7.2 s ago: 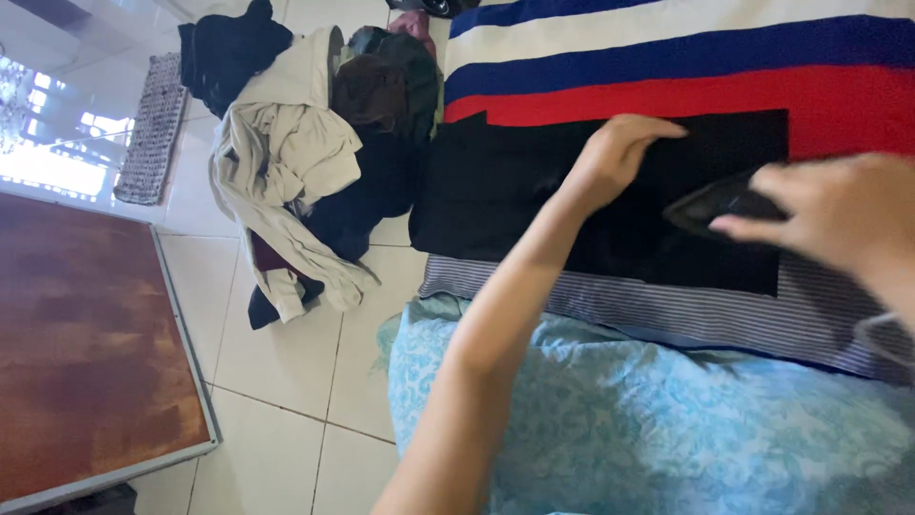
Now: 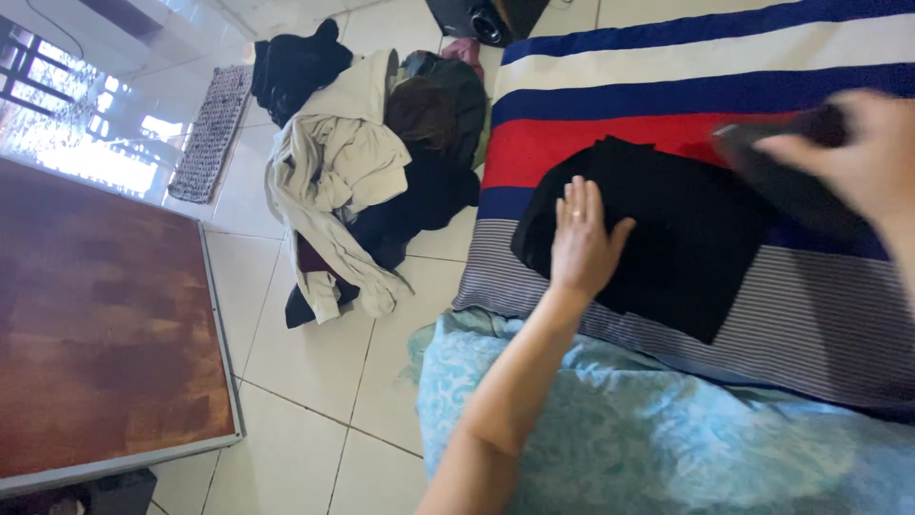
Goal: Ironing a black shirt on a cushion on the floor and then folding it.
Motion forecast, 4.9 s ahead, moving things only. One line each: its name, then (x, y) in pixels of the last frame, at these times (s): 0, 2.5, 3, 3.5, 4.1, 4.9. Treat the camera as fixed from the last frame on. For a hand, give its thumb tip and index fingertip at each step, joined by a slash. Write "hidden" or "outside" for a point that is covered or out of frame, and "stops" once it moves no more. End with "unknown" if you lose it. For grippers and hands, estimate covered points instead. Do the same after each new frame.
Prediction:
black shirt: (646, 236) (646, 236) (646, 236) (646, 236) (649, 247) (761, 245)
left hand: (623, 220)/(589, 184) (701, 250)/(707, 196) (695, 296)/(708, 245) (647, 258)/(626, 212) (605, 242)/(610, 227) (605, 213)/(647, 227)

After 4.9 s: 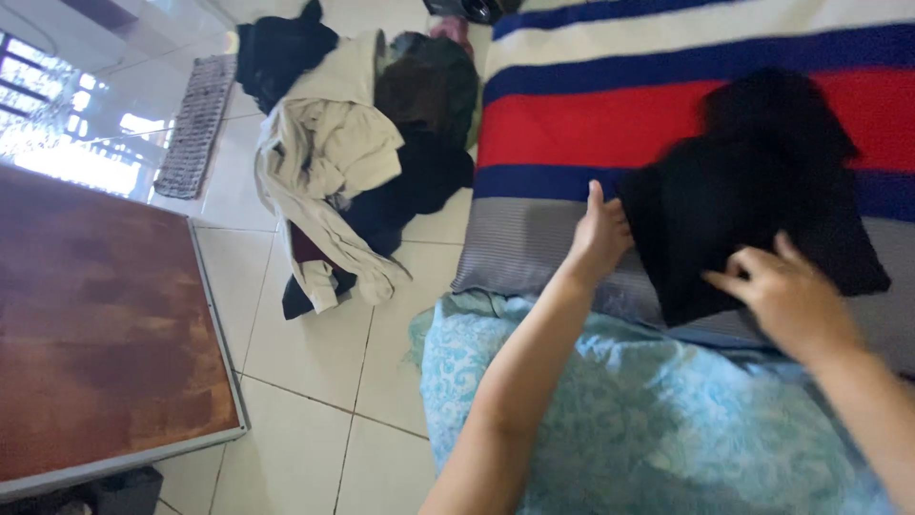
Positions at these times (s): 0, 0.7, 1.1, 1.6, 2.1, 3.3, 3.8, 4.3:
black shirt: (751, 200) (758, 186) (737, 199) (719, 199) (740, 197) (756, 195) stops
left hand: (597, 185)/(638, 197) (637, 149)/(635, 135) (616, 151)/(606, 155) (595, 143)/(595, 157) (645, 173)/(636, 166) (747, 325)/(782, 295) (661, 237)/(675, 206) (651, 224)/(657, 194)
right hand: (748, 286)/(709, 270) (717, 314)/(691, 266) (692, 317)/(690, 274) (745, 278)/(776, 254) (851, 245)/(905, 226) unknown

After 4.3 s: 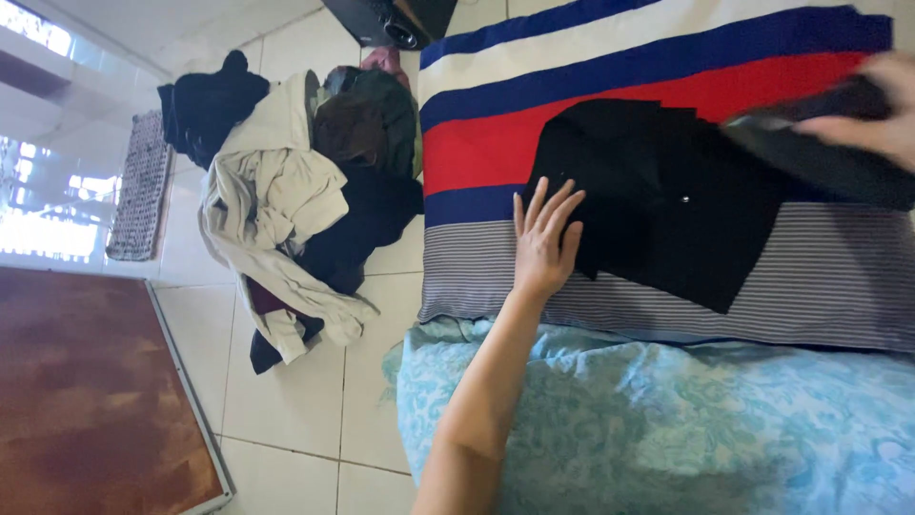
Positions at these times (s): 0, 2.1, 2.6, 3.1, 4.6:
black shirt: (655, 197) (655, 197) (639, 191) (555, 217) (572, 207)
left hand: (579, 223)/(579, 193) (609, 186)/(612, 178) (615, 248)/(596, 255) (495, 266)/(462, 240) (477, 232)/(466, 222)

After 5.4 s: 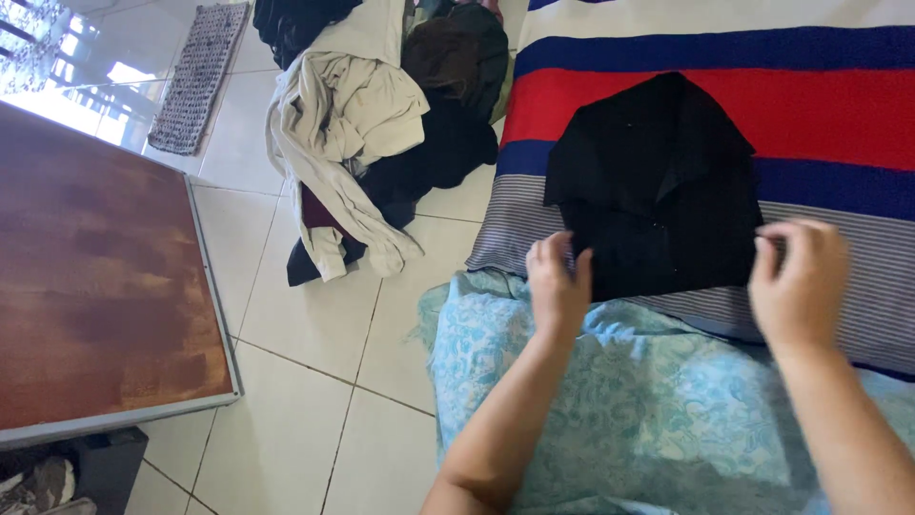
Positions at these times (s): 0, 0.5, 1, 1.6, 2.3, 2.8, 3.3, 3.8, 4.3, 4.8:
black shirt: (655, 193) (658, 199) (663, 194) outside outside outside outside outside outside outside
left hand: (597, 258)/(575, 238) (568, 242)/(557, 226) (591, 222)/(583, 211) (792, 248)/(830, 210) outside outside outside outside outside outside
right hand: (752, 243)/(763, 246) (715, 236)/(771, 204) (713, 194)/(725, 177) outside outside outside outside outside outside outside

